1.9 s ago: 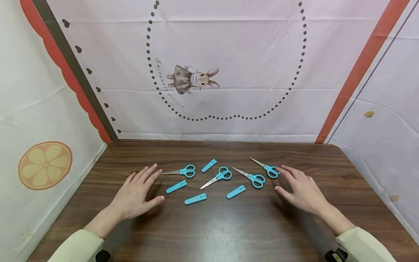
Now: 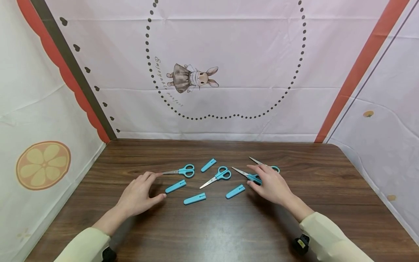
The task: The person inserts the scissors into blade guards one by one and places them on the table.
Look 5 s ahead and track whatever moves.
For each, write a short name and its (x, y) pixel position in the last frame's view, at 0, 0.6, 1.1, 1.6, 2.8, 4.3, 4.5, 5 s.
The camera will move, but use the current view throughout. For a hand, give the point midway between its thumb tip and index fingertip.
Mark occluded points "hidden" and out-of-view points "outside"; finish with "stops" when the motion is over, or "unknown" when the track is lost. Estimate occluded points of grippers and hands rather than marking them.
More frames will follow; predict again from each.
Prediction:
blue blade guard: (175, 186) (175, 186) (175, 186) (175, 186) (175, 186) (171, 187) (167, 187) (161, 187)
left hand: (160, 185) (165, 187) (167, 188) (168, 190) (169, 191) (163, 192) (160, 191) (154, 192)
right hand: (245, 175) (237, 174) (230, 174) (221, 175) (205, 170) (191, 167) (189, 167) (184, 168)

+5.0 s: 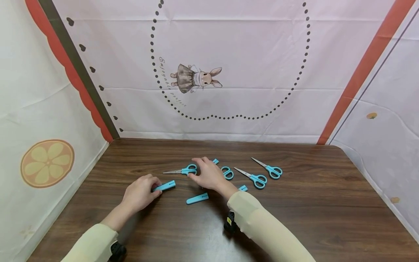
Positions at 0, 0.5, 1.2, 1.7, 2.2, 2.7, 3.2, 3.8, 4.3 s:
blue-handled scissors: (181, 172) (181, 172) (181, 172) (181, 172) (182, 171) (182, 171) (181, 168) (182, 168) (191, 166)
right hand: (187, 168) (186, 168) (184, 169) (185, 170) (186, 171) (186, 169) (186, 168) (188, 168) (196, 166)

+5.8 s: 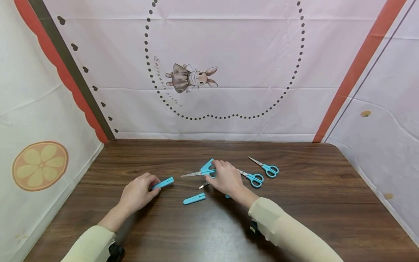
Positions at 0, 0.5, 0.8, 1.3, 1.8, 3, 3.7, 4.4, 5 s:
blue-handled scissors: (201, 173) (204, 174) (206, 176) (210, 178) (215, 178) (228, 180) (231, 181) stops
blue blade guard: (163, 183) (166, 183) (168, 183) (174, 183) (178, 183) (185, 186) (192, 186) (198, 186) (200, 186)
left hand: (156, 188) (159, 187) (162, 187) (168, 187) (171, 187) (178, 189) (186, 188) (191, 188) (194, 189)
right hand: (206, 170) (209, 171) (211, 172) (215, 176) (220, 176) (234, 178) (237, 179) (235, 181) (234, 181)

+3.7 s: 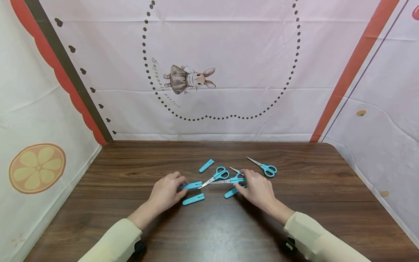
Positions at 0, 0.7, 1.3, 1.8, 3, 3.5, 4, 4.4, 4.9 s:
blue blade guard: (191, 186) (197, 187) (199, 186) (202, 186) (207, 185) (209, 183) (208, 182) (208, 180) (208, 178)
left hand: (185, 189) (190, 189) (193, 189) (195, 189) (201, 188) (202, 186) (201, 184) (200, 182) (201, 180)
right hand: (235, 179) (233, 181) (233, 181) (232, 182) (231, 181) (231, 178) (229, 176) (230, 174) (229, 172)

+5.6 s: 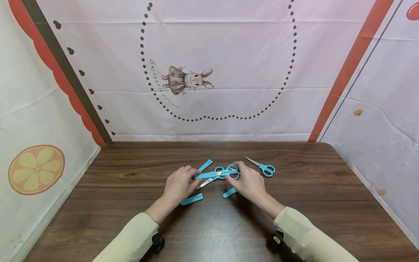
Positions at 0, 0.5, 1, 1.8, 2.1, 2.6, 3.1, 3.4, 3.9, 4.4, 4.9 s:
blue-handled scissors: (221, 173) (222, 174) (221, 176) (222, 175) (222, 175) (221, 174) (220, 175) (219, 176) (218, 177) (216, 178) (213, 180)
right hand: (228, 171) (227, 172) (227, 175) (227, 172) (227, 172) (226, 172) (224, 173) (224, 174) (224, 175) (222, 177) (220, 179)

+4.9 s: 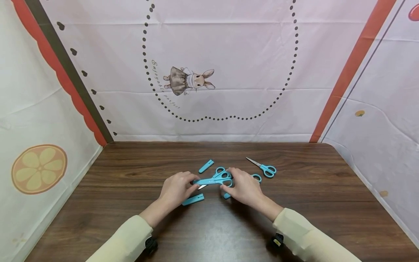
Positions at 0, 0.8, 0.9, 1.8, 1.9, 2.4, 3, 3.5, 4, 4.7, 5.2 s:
blue-handled scissors: (214, 180) (207, 182) (206, 182) (197, 181) (197, 180) (192, 178) (188, 177) (185, 177) (181, 176) (180, 177) (177, 178)
blue blade guard: (204, 182) (197, 184) (196, 184) (188, 183) (188, 183) (183, 181) (179, 180) (176, 180) (172, 179) (170, 181) (167, 181)
left hand: (197, 184) (188, 186) (187, 186) (178, 187) (177, 187) (172, 185) (168, 185) (166, 185) (162, 185) (159, 185) (157, 186)
right hand: (221, 179) (213, 181) (212, 181) (203, 178) (202, 178) (197, 176) (193, 174) (190, 174) (187, 174) (184, 175) (182, 175)

